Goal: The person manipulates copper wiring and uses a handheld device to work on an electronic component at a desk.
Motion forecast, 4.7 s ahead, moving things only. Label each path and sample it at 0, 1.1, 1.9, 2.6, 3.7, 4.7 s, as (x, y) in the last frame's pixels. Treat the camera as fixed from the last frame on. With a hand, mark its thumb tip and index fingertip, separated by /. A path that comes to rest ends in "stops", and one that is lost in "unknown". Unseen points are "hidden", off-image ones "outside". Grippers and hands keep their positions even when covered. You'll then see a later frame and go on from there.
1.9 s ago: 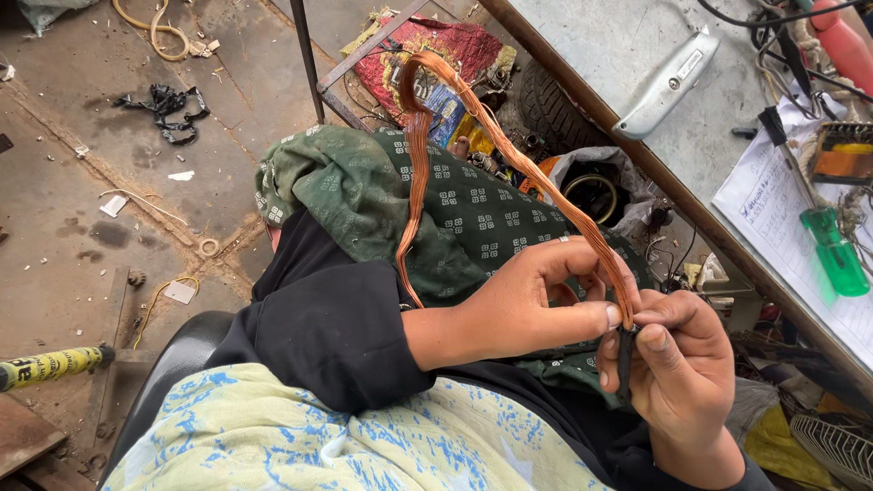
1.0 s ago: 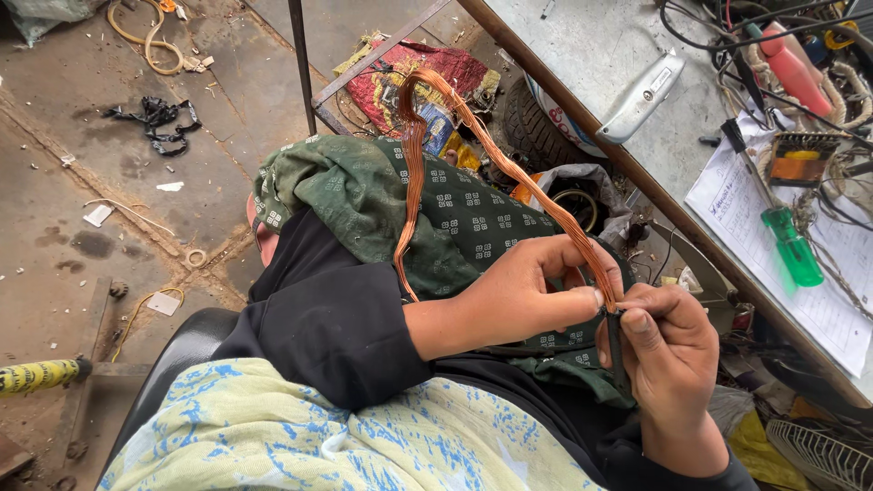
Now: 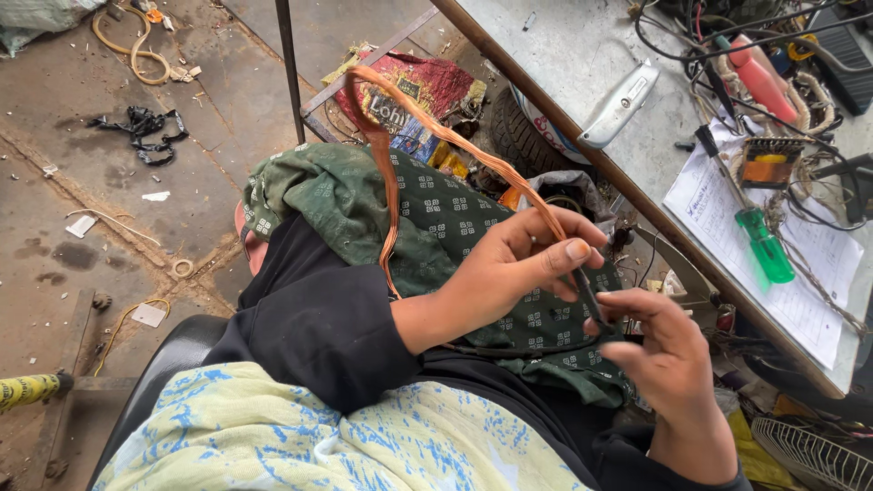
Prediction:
partly stripped copper cable with black sheath: (484, 158) (467, 186) (472, 157) (506, 127) (429, 136) outside
silver utility knife: (621, 105) (621, 105) (621, 105) (621, 105) (621, 105) (765, 85)
left hand: (575, 252)/(600, 236) (572, 244)/(599, 259) (565, 211)/(586, 215) (552, 204)/(578, 188) (564, 208)/(526, 213) (643, 38)/(611, 32)
right hand: (615, 337)/(616, 298) (652, 328)/(632, 303) (632, 306)/(625, 282) (651, 295)/(639, 271) (645, 230)/(650, 202) (843, 123)/(806, 110)

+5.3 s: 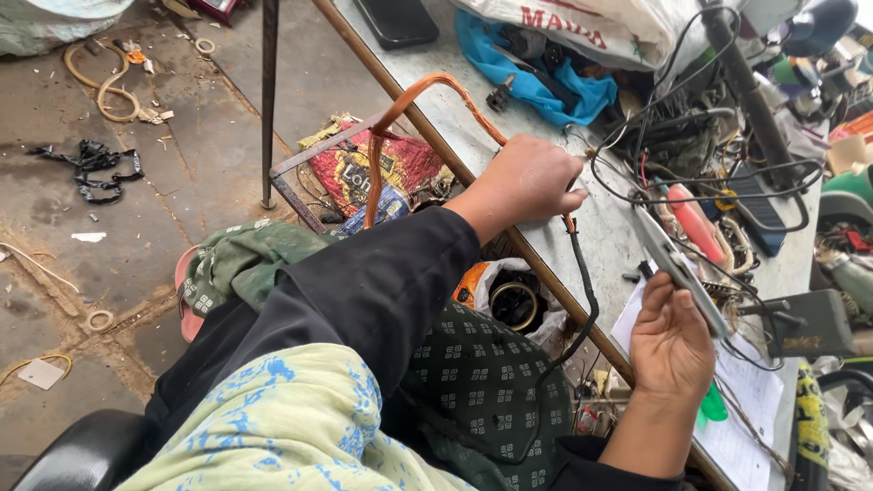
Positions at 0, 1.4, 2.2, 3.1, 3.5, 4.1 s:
silver utility knife: (682, 273) (643, 269) (637, 264) (652, 227) (643, 220) (641, 236)
left hand: (582, 193)/(559, 183) (567, 192)/(566, 162) (570, 187)/(572, 157) (570, 170)/(566, 150) (567, 161)/(563, 146) (569, 165)/(566, 142)
right hand: (693, 294)/(691, 272) (592, 243)/(605, 216) (587, 240)/(597, 212) (581, 210)/(585, 199) (576, 207)/(579, 200) (572, 214)/(577, 206)

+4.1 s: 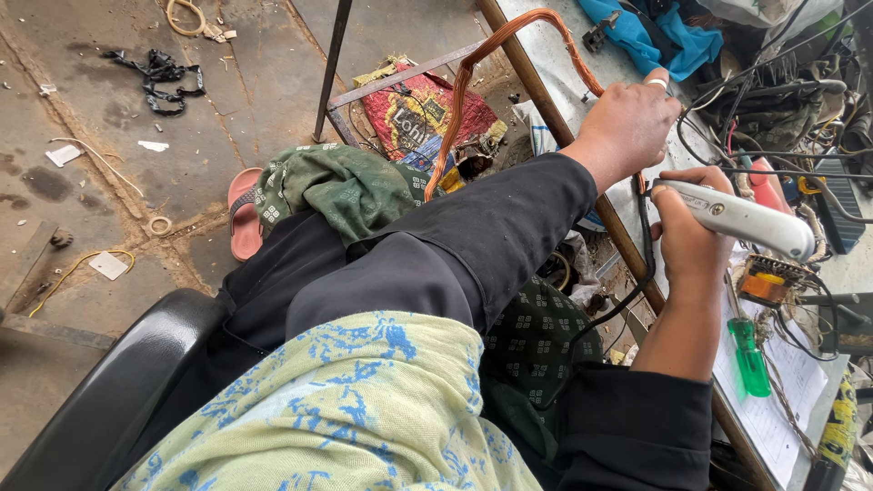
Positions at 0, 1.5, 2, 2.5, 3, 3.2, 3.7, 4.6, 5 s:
partly stripped copper cable with black sheath: (591, 82) (596, 70) (596, 70) (584, 78) (587, 106) (593, 107) (581, 119) (587, 120) (592, 115)
silver utility knife: (737, 218) (723, 237) (722, 241) (762, 320) (755, 332) (757, 329) (759, 299) (754, 296) (762, 298)
left hand: (655, 141)/(658, 115) (658, 92)/(653, 77) (660, 93)/(650, 79) (678, 116)/(660, 83) (684, 178)/(672, 120) (681, 184)/(682, 119) (671, 190)/(669, 137) (668, 188)/(667, 138) (660, 157)/(668, 135)
right hand: (659, 189)/(666, 181) (656, 198)/(666, 187) (657, 202)/(666, 191) (707, 270)/(718, 255) (696, 275)/(710, 254) (695, 273)/(710, 252) (686, 249)/(699, 231) (682, 243)/(691, 231) (689, 248)/(697, 233)

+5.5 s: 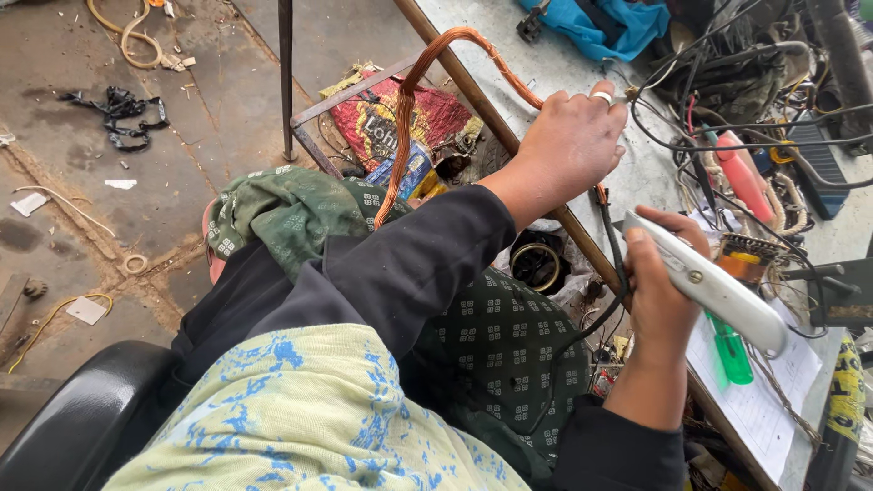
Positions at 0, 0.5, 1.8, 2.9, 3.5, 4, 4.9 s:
partly stripped copper cable with black sheath: (531, 98) (534, 91) (522, 88) (527, 80) stops
silver utility knife: (705, 281) (706, 267) (692, 240) (692, 265) (712, 297) (706, 282) (710, 297)
left hand: (618, 154)/(610, 119) (618, 147)/(613, 110) (639, 144)/(599, 64) (634, 135)/(601, 59) (637, 131)/(605, 54) (638, 131)/(606, 56) (638, 135)/(607, 62)
right hand: (637, 233)/(647, 216) (628, 219)/(640, 202) (618, 204)/(626, 189) (623, 223)/(630, 208) (643, 247)/(653, 230) (635, 230)/(647, 213) (634, 249)/(642, 234)

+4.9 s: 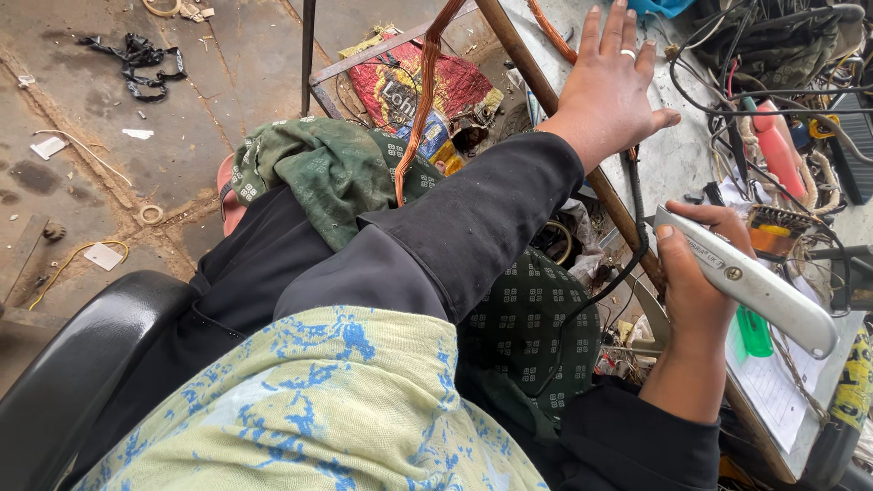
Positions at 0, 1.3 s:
partly stripped copper cable with black sheath: (566, 50) (602, 66)
silver utility knife: (746, 280) (713, 180)
left hand: (675, 113)/(648, 33) (704, 130)/(648, 141)
right hand: (666, 229)/(675, 214) (717, 190)/(722, 144)

